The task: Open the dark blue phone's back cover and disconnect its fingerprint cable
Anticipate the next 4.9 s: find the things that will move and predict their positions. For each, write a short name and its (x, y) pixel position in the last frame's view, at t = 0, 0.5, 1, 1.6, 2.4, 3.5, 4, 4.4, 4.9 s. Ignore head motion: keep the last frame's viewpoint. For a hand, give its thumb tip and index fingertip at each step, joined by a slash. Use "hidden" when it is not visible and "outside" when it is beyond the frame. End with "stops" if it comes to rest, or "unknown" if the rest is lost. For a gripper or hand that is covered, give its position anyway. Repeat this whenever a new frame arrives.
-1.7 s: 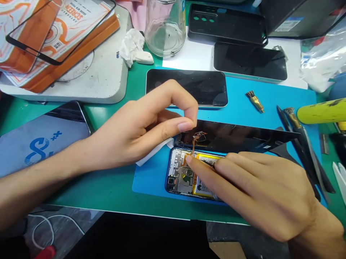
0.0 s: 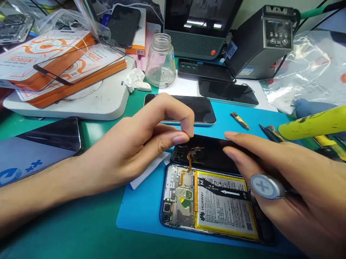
phone back cover with fingerprint cable: (222, 155) (209, 153) (211, 152) (205, 152) (195, 155) (210, 152) (211, 150) (208, 147) (206, 148)
screwdriver with gray cap: (268, 187) hidden hidden hidden hidden hidden (264, 204) (245, 200) (242, 197)
white wiping cloth: (150, 170) (145, 167) (143, 169) (138, 175) (132, 182) (142, 172) (144, 172) (138, 179) hidden
left hand: (186, 135)/(185, 136) (191, 132)/(179, 128) (190, 129)/(179, 129) (189, 129)/(180, 130) (187, 128)/(177, 130) (192, 134)/(182, 132) (190, 126)/(184, 130) (192, 130)/(184, 134) (188, 131)/(185, 137)

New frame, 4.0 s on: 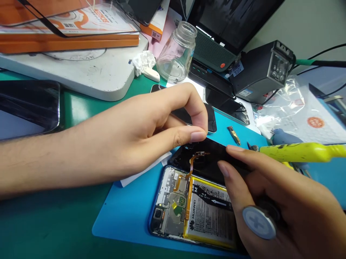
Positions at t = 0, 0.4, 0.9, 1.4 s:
phone back cover with fingerprint cable: (219, 160) (218, 157) (214, 157) (211, 159)
screwdriver with gray cap: (261, 222) (246, 216) (238, 210) (237, 206)
white wiping cloth: (143, 172) (136, 179) hidden hidden
left hand: (208, 131)/(196, 134) (210, 136)/(197, 138) (208, 137)/(201, 142) (206, 136)/(201, 144)
right hand: (221, 168)/(212, 151) (214, 169)/(202, 161) (201, 171)/(197, 171) (206, 165)/(199, 170)

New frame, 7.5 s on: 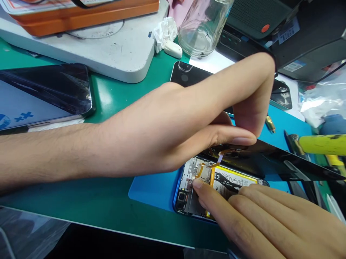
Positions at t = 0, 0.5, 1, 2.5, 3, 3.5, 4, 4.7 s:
phone back cover with fingerprint cable: (265, 160) (257, 165) (249, 169) (242, 162) (232, 149) (222, 146) (222, 142) (242, 160)
screwdriver with gray cap: hidden (236, 247) hidden (212, 219) (213, 207) hidden hidden hidden
small metal shield plate: (195, 171) (195, 171) (195, 171) (195, 171) (193, 167) (189, 170) (200, 174) (216, 180)

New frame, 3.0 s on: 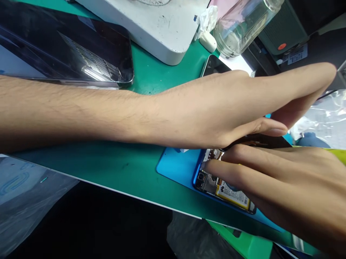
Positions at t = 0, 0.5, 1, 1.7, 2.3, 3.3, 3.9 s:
phone back cover with fingerprint cable: (262, 142) (262, 141) (266, 140) (268, 154) (263, 156) (261, 153) (263, 152)
screwdriver with gray cap: (232, 186) hidden hidden hidden (264, 216) hidden hidden
small metal shield plate: (212, 155) (211, 157) (219, 161) (232, 168) (250, 183) hidden hidden
left hand: (276, 126)/(280, 125) (290, 115)/(281, 127) (279, 124)/(283, 123) (270, 126)/(279, 125) (285, 130)/(281, 129) (264, 125)/(274, 127) (263, 126)/(273, 126)
right hand: (228, 174)/(209, 167) (238, 181)/(208, 176) unknown

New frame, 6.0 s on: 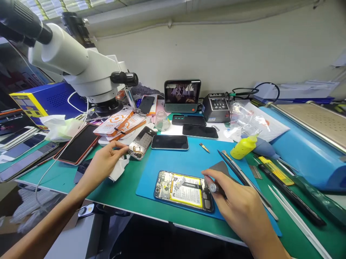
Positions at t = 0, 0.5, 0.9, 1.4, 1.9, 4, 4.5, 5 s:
screwdriver with gray cap: (214, 188) (197, 193) (188, 189) (190, 181) hidden (195, 130) (204, 126) (260, 166)
white wiping cloth: (119, 169) (117, 160) (144, 164) (152, 158) hidden (85, 141) (81, 142) (81, 142)
left hand: (127, 147)/(123, 149) (126, 143)/(123, 141) (159, 154)/(157, 149) (169, 151)/(169, 144) (171, 125)/(168, 118) (90, 138)/(85, 130) (124, 185)/(128, 161) (162, 198)/(171, 168)
right hand: (219, 182)/(203, 175) (202, 184)/(185, 178) (188, 186)/(184, 179) (186, 180)/(187, 171) unknown

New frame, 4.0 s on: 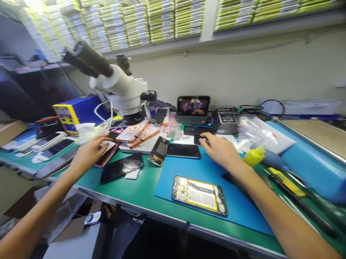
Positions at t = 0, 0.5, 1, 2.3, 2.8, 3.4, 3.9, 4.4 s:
dark blue phone: (200, 195) (200, 195) (195, 196) (195, 182) (181, 172) (186, 182) (187, 188) (183, 186)
screwdriver with gray cap: (205, 140) (215, 136) (268, 174) (273, 182) (272, 183) (265, 178) (258, 181) (255, 178)
left hand: (114, 144)/(110, 137) (147, 185)/(149, 164) (178, 201)/(186, 172) (176, 160)/(195, 153) (166, 143)/(195, 159) (204, 203)/(199, 172) (205, 215)/(199, 175) (170, 202)/(171, 167)
right hand: (197, 144)/(201, 137) (208, 144)/(209, 134) (259, 173)/(265, 164) (266, 181)/(270, 166) (264, 182)/(267, 166) (262, 182)/(261, 168) (259, 182)/(253, 172) (257, 180)/(254, 172)

